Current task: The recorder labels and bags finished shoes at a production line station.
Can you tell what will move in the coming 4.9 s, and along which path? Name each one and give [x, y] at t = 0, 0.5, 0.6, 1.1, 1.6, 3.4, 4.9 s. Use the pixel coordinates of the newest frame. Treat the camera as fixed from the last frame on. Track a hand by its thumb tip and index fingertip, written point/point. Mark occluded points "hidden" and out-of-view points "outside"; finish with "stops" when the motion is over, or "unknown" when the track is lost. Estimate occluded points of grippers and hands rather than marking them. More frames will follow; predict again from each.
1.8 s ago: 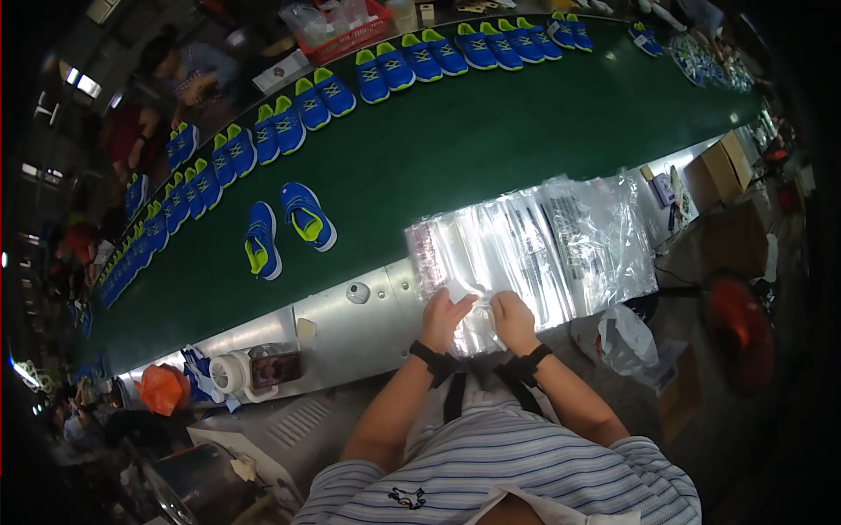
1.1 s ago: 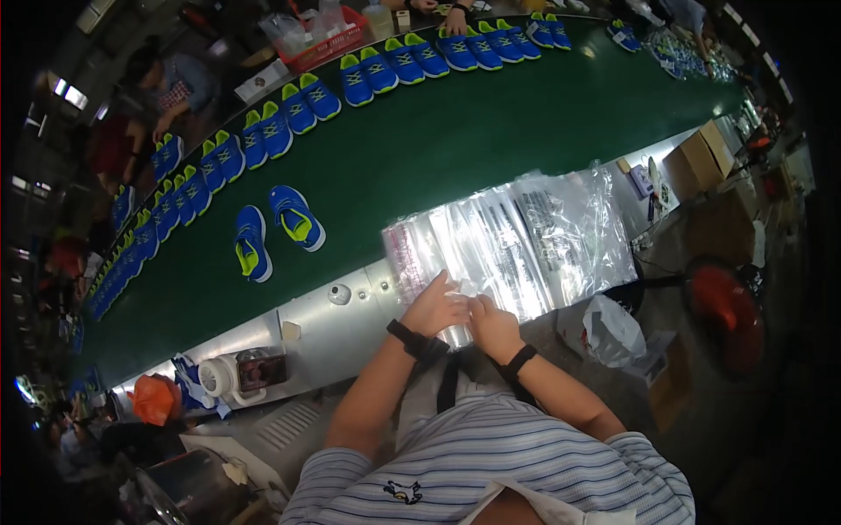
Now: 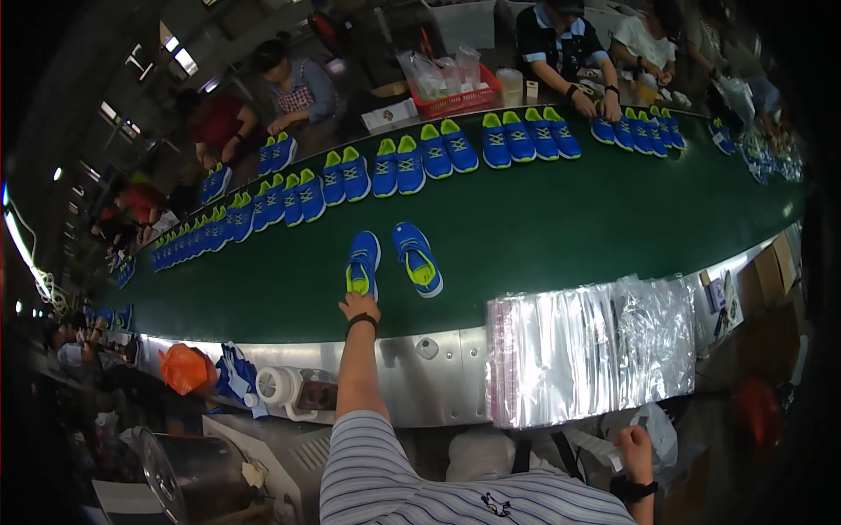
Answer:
pair of blue and lime sneakers: [365, 262] [409, 255] [407, 255] [499, 266] [557, 323] [730, 437] [586, 436]
white label backing strip: [598, 448] [592, 439] [584, 444] [584, 441] [578, 437] hidden hidden
left hand: [371, 307]/[369, 295] [433, 291]/[429, 274] [445, 293]/[432, 279] [467, 332]/[469, 328] [474, 374]/[480, 369] [496, 439]/[507, 433] [577, 453]/[554, 429]
right hand: [624, 432]/[622, 440] [616, 429]/[613, 437] [611, 437]/[608, 443] [598, 421]/[594, 425] [594, 422]/[591, 426] [628, 456]/[625, 438] [621, 406]/[614, 407]

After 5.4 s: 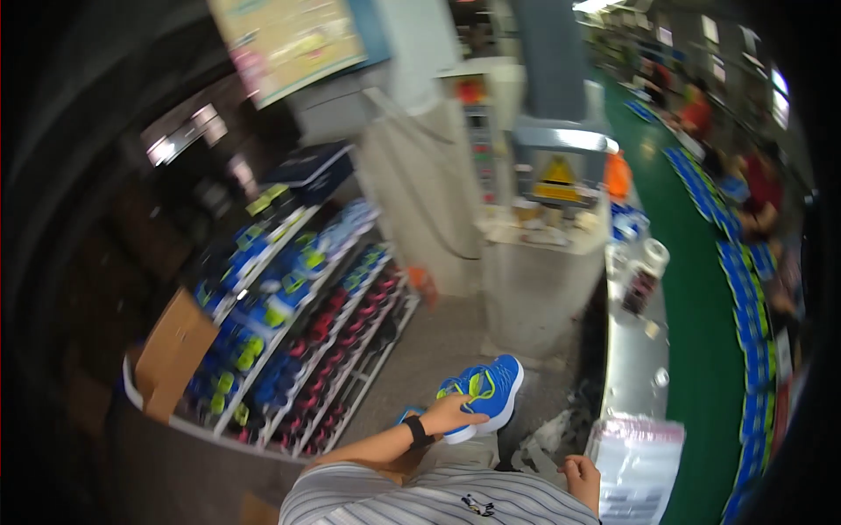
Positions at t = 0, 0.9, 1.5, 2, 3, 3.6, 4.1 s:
pair of blue and lime sneakers: [478, 394] [288, 176] [296, 146] [301, 147] [342, 150] [342, 150] hidden
white label backing strip: hidden hidden hidden hidden [560, 487] [573, 495] [611, 454]
left hand: [485, 420]/[477, 406] [301, 190]/[278, 188] [312, 158]/[294, 154] [316, 155]/[301, 148] [564, 475]/[573, 477] [582, 483]/[582, 478] [614, 443]/[613, 445]
right hand: [568, 463]/[564, 464] [569, 427]/[570, 426] [578, 404]/[592, 401] [593, 411]/[599, 410] [588, 471]/[589, 470] [588, 496]/[589, 494] [618, 462]/[614, 462]

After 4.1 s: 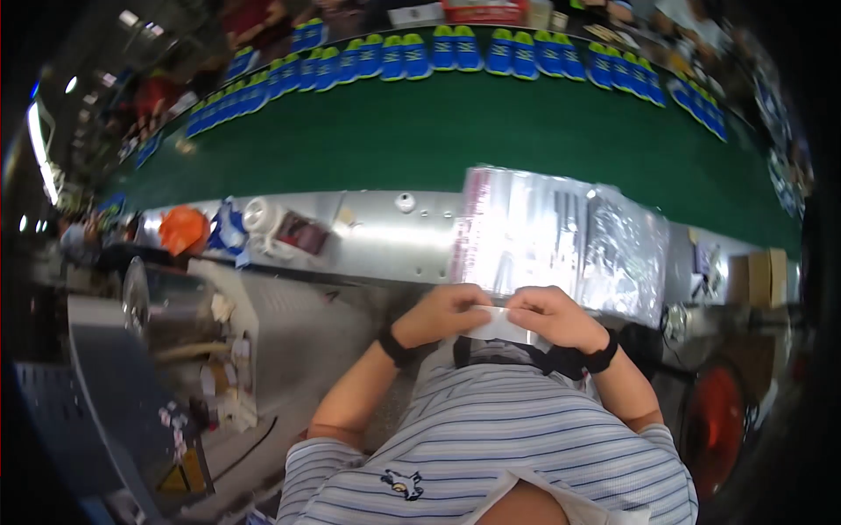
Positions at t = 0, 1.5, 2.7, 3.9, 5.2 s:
white label backing strip: [499, 325] [523, 353] [500, 326] [513, 295] [509, 343]
small white sticker label: hidden [513, 342] [474, 286] [532, 258] hidden
left hand: [485, 321]/[487, 319] [510, 344]/[512, 347] [475, 277]/[482, 282] [526, 251]/[533, 255] [502, 330]/[505, 329]
right hand: [513, 317]/[511, 319] [514, 336]/[520, 341] [532, 328]/[533, 326] [524, 271]/[532, 262] [527, 339]/[527, 334]

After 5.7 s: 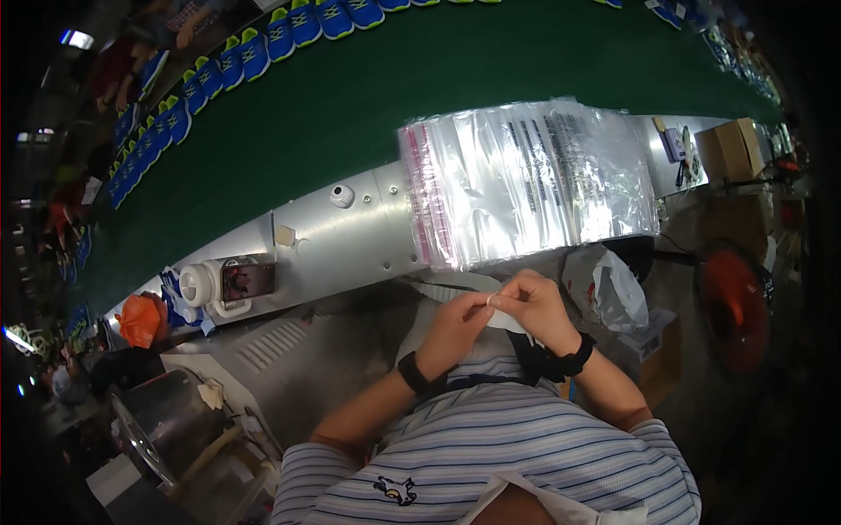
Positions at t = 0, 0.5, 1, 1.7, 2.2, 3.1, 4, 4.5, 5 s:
white label backing strip: [505, 319] [509, 309] [478, 287] hidden hidden [581, 279] [493, 300] [484, 307] [480, 295]
small white sticker label: [491, 302] [496, 301] [444, 254] [426, 207] [488, 205] hidden hidden hidden hidden
small white sticker label: hidden hidden hidden hidden hidden hidden hidden [479, 301] [444, 239]
clear plastic bag: [489, 188] [489, 188] [489, 188] [488, 182] [495, 160] [566, 182] hidden hidden hidden
left hand: [488, 309]/[492, 302] [481, 282]/[489, 287] [437, 247]/[443, 251] [416, 211]/[438, 213] [480, 191]/[493, 194] [427, 234]/[436, 226] [476, 287]/[471, 275] [470, 286]/[479, 286] [428, 231]/[438, 231]
right hand: [495, 301]/[501, 301] [498, 285]/[501, 285] [508, 273]/[514, 270] [470, 219]/[481, 220] [513, 208]/[514, 207] [632, 255]/[626, 264] [507, 295]/[502, 295] [484, 288]/[488, 289] [508, 271]/[510, 269]

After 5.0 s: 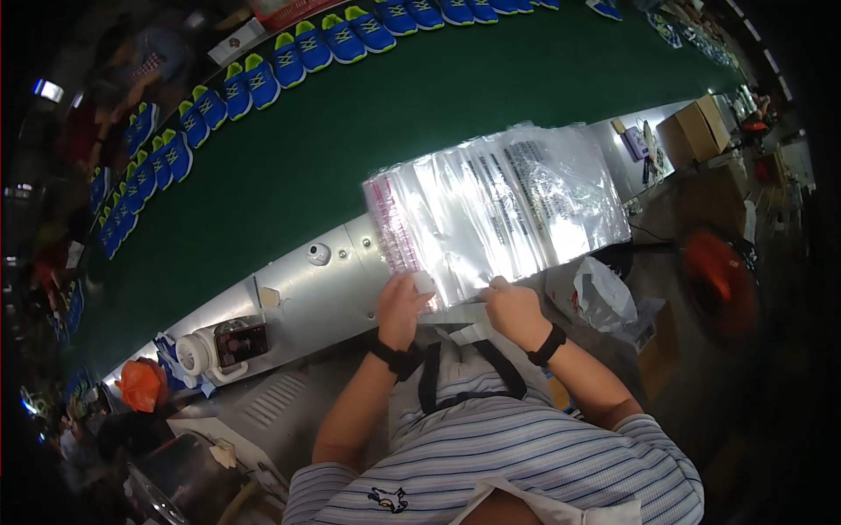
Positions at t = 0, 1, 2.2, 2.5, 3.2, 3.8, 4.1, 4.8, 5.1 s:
white label backing strip: [467, 329] hidden [542, 314] [543, 337] [481, 349] [474, 336] [453, 324] [462, 312] [466, 307]
small white sticker label: hidden hidden hidden hidden hidden [455, 328] [424, 280] hidden hidden
clear plastic bag: [460, 223] [455, 221] [544, 211] hidden hidden hidden hidden hidden hidden
left hand: [407, 277]/[416, 275] [418, 236]/[442, 239] [452, 264]/[457, 251] [521, 322]/[524, 324] [465, 341]/[469, 339] [444, 316]/[459, 319] [409, 277]/[423, 276] [380, 264]/[404, 261] [418, 230]/[440, 232]
right hand: [490, 303]/[492, 300] [461, 258]/[464, 261] [602, 278]/[599, 277] [567, 326]/[562, 310] [472, 333]/[477, 332] [468, 320]/[475, 323] [466, 297]/[479, 291] [440, 258]/[447, 255] [460, 253]/[463, 256]

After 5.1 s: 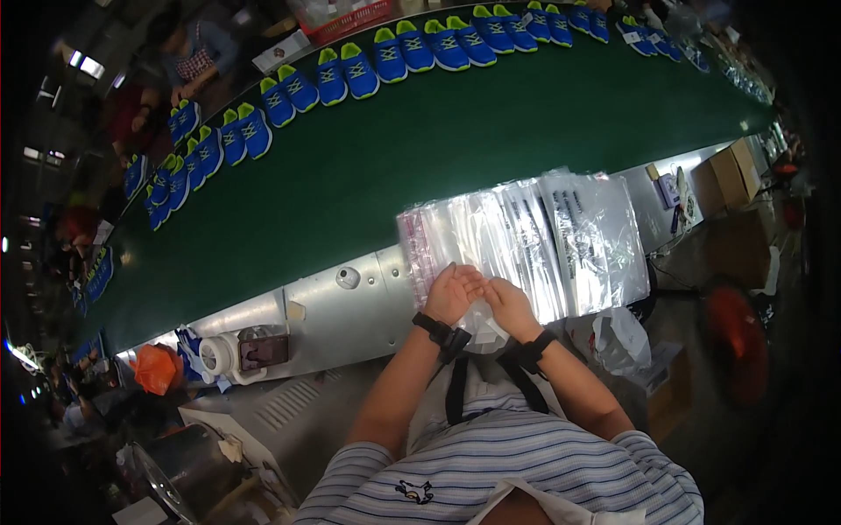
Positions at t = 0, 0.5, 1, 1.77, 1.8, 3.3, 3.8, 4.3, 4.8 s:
white label backing strip: [486, 341] [530, 328] [568, 314] hidden hidden [560, 361] [510, 381] [489, 375] [495, 360]
clear plastic bag: [484, 259] [486, 258] [552, 252] [596, 242] [598, 238] [607, 242] hidden hidden hidden
left hand: [450, 264]/[471, 268] [472, 267]/[488, 280] [436, 295]/[446, 292] [545, 215]/[559, 197] [551, 206]/[567, 186] [529, 355]/[530, 351] [494, 383]/[489, 370] [471, 361]/[483, 362] [464, 344]/[473, 346]
right hand: [487, 290]/[490, 293] [482, 325]/[489, 302] [632, 272]/[620, 268] [620, 293]/[622, 283] [623, 290]/[624, 277] [588, 356]/[580, 349] [512, 368]/[507, 370] [488, 361]/[489, 362] [499, 348]/[500, 350]

